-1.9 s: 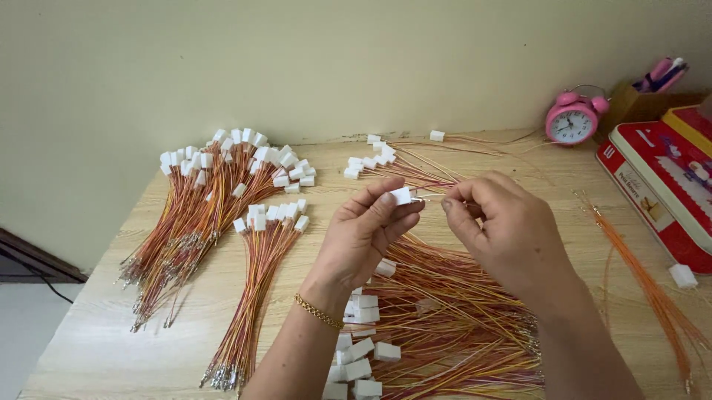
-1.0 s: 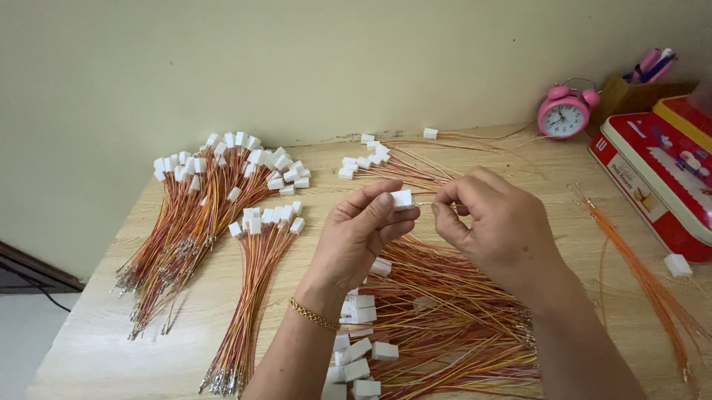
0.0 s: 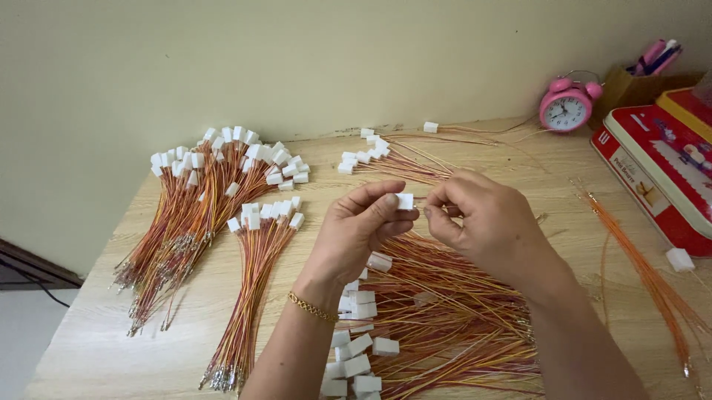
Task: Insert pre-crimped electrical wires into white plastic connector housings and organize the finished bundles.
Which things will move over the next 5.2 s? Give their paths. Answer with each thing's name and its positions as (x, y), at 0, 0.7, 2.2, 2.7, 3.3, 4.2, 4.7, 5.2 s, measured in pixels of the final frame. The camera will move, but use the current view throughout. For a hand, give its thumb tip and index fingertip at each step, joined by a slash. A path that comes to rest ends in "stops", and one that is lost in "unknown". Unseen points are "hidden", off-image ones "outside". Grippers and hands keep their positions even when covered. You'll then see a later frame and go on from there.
white connector housing with wires: (345, 168) (345, 168) (345, 168) (348, 150) (353, 129) (374, 181) (381, 190) (385, 193)
left hand: (390, 200)/(399, 186) (384, 198)/(392, 184) (323, 201)/(328, 192) (328, 181)/(327, 175) (335, 144)/(333, 125) (367, 184)/(375, 164) (372, 187)/(385, 173) (373, 189)/(388, 176)
right hand: (429, 212)/(432, 209) (425, 215)/(423, 210) (519, 190)/(519, 179) (664, 210)/(666, 205) (601, 213)/(615, 222) (433, 188)/(422, 176) (428, 198)/(426, 188) (433, 196)/(432, 192)

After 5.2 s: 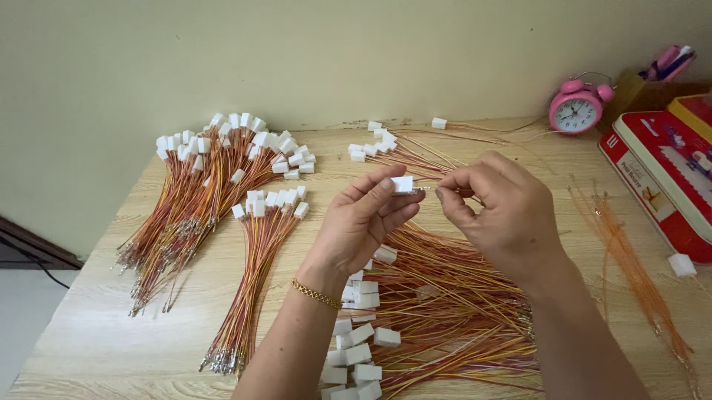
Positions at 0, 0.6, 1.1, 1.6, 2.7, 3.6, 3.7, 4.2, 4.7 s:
white connector housing with wires: (402, 184) (407, 192) (405, 191) (365, 194) hidden hidden hidden hidden hidden
white connector housing with wires: (358, 156) (358, 156) (358, 156) (358, 156) (358, 156) (345, 174) (350, 164) (352, 134) (381, 166)
orange crimped wire: (436, 188) (425, 199) (419, 198) (431, 201) hidden hidden hidden hidden hidden
left hand: (385, 181)/(401, 169) (396, 190)/(405, 176) (391, 190)/(398, 176) (355, 192)/(363, 179) (359, 216)/(364, 205) (348, 180)/(342, 170) (357, 171)/(345, 158) (338, 130)/(349, 121) (375, 174)/(379, 152)
right hand: (447, 191)/(448, 187) (435, 197)/(438, 197) (422, 203)/(429, 201) (455, 213)/(448, 210) (524, 253)/(517, 246) (628, 234)/(627, 237) (611, 229)/(622, 237) (640, 197)/(643, 196) (465, 182)/(458, 154)

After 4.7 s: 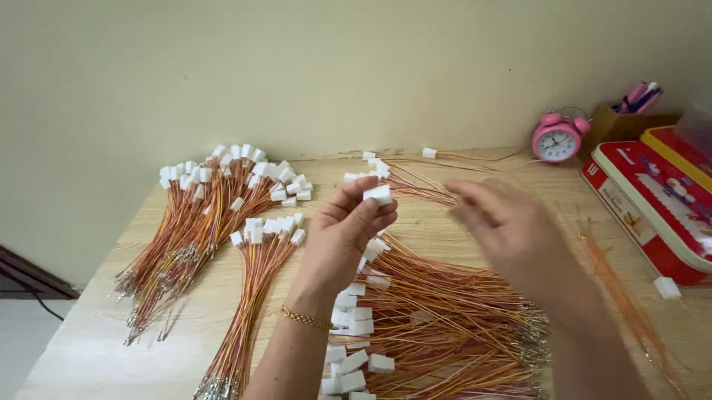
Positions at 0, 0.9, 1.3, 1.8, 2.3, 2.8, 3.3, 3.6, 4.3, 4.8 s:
white connector housing with wires: (378, 196) (389, 206) (393, 208) (400, 213) (400, 215) (403, 216) (370, 209) (349, 231) hidden hidden
white connector housing with wires: (352, 178) (352, 178) (352, 178) (352, 178) (352, 178) (352, 178) (352, 178) (352, 178) (344, 152) (336, 128)
left hand: (372, 203)/(376, 183) (381, 214)/(387, 192) (383, 217)/(391, 193) (387, 214)/(396, 197) (387, 217)/(394, 199) (389, 219)/(396, 198) (358, 210)/(367, 196) (341, 233)/(351, 225) (333, 190)/(336, 180) (341, 136)/(336, 124)
right hand: (458, 212)/(450, 184) (434, 221)/(430, 212) (434, 221)/(431, 217) (429, 225)/(430, 225) (424, 222)/(424, 225) (420, 222)/(424, 234) (433, 238)/(433, 239) (484, 269)/(478, 271) (606, 254)/(606, 248) (572, 253)/(576, 253)

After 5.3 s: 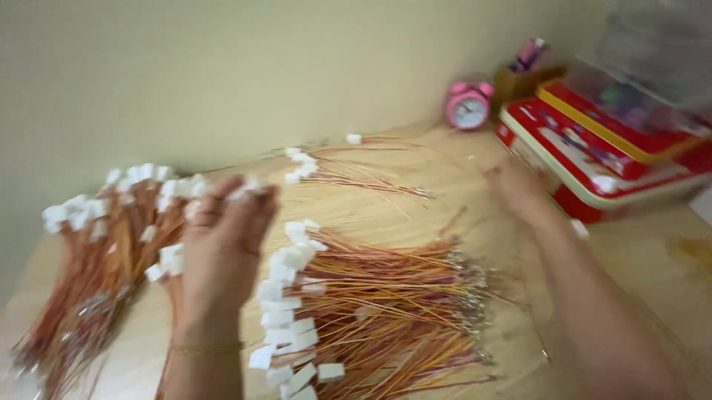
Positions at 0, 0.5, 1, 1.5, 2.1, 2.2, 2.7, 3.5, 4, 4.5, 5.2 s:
white connector housing with wires: (247, 189) (304, 201) (315, 204) (319, 204) (325, 209) (326, 211) (330, 215) (325, 215) (290, 219) (301, 231) (301, 231)
orange crimped wire: hidden (392, 174) (347, 203) (343, 207) (341, 213) (343, 215) (341, 220) (339, 221) (364, 211) hidden hidden
left hand: (247, 202)/(238, 183) (298, 206)/(305, 183) (304, 207)/(311, 184) (307, 209)/(315, 187) (313, 212)/(320, 193) (315, 213)/(323, 193) (318, 218)/(326, 198) (316, 217)/(322, 198) (284, 224)/(287, 209) (289, 243)/(294, 241) (282, 248)/(281, 238)
right hand: (488, 174)/(497, 182) (397, 174)/(396, 174) (357, 207)/(354, 201) (356, 211)/(353, 204) (353, 209)/(352, 212) (354, 209)/(353, 212) (351, 217)/(351, 217) (340, 221)/(347, 222) (383, 214)/(379, 213) (494, 203)/(497, 199) (465, 178)/(474, 185)

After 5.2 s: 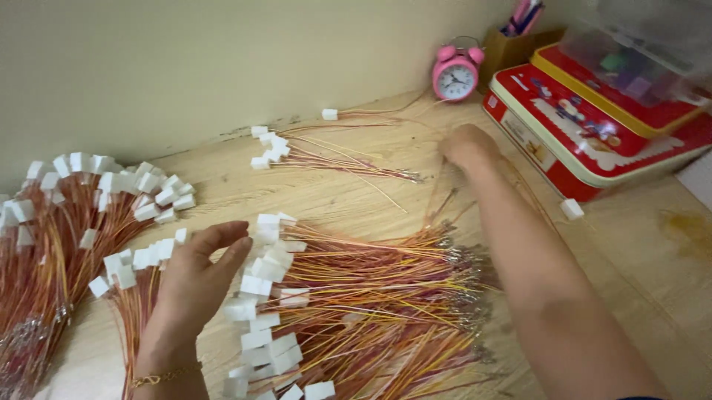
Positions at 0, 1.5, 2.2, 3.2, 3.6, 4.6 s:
white connector housing with wires: (260, 163) (265, 155) (253, 162) (284, 189) (297, 191) (274, 200)
orange crimped wire: hidden (338, 148) (342, 164) (320, 188) (322, 191) (314, 200)
left hand: (246, 244)/(246, 230) (262, 168)/(252, 159) (262, 185)/(252, 156) (265, 194)/(275, 169) (276, 196)/(286, 172) (260, 207)/(263, 184)
right hand: (445, 150)/(454, 157) (346, 153)/(346, 151) (352, 172)/(348, 168) (334, 192)/(332, 187) (336, 186)/(336, 185) (317, 208)/(321, 172)

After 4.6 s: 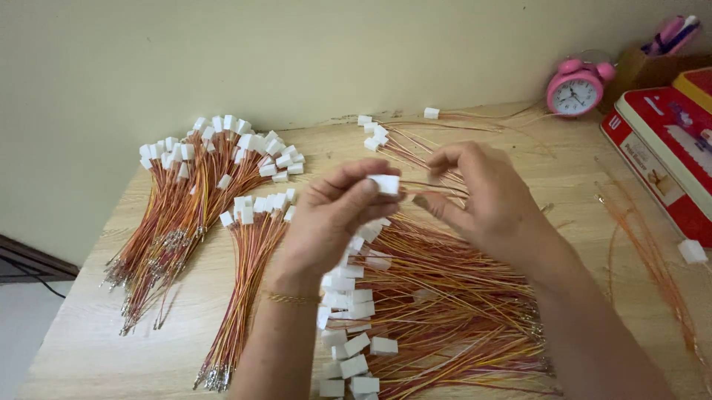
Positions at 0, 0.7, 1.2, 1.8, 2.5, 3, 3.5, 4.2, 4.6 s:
white connector housing with wires: (385, 184) (363, 202) hidden hidden hidden hidden hidden hidden hidden
white connector housing with wires: (372, 144) (372, 144) (377, 142) (383, 140) (358, 152) (380, 173) (391, 180) (404, 190) (408, 194)
orange crimped wire: hidden hidden hidden hidden (618, 125) (436, 177) (436, 181) (438, 174) (434, 179)
left hand: (375, 187)/(383, 168) (355, 181)/(358, 170) (348, 167)/(348, 163) (376, 150)/(371, 137) (332, 154)/(339, 147) (372, 180)/(381, 159) (381, 185)/(391, 161) (384, 188)/(399, 171) (384, 183)/(408, 183)
right hand: (422, 199)/(433, 168) (564, 181)/(563, 164) (623, 187)/(626, 181) (611, 213)/(619, 219) (627, 136)/(630, 135) (443, 186)/(443, 179) (446, 187)/(445, 182) (443, 184)/(445, 177) (443, 178)/(447, 172)

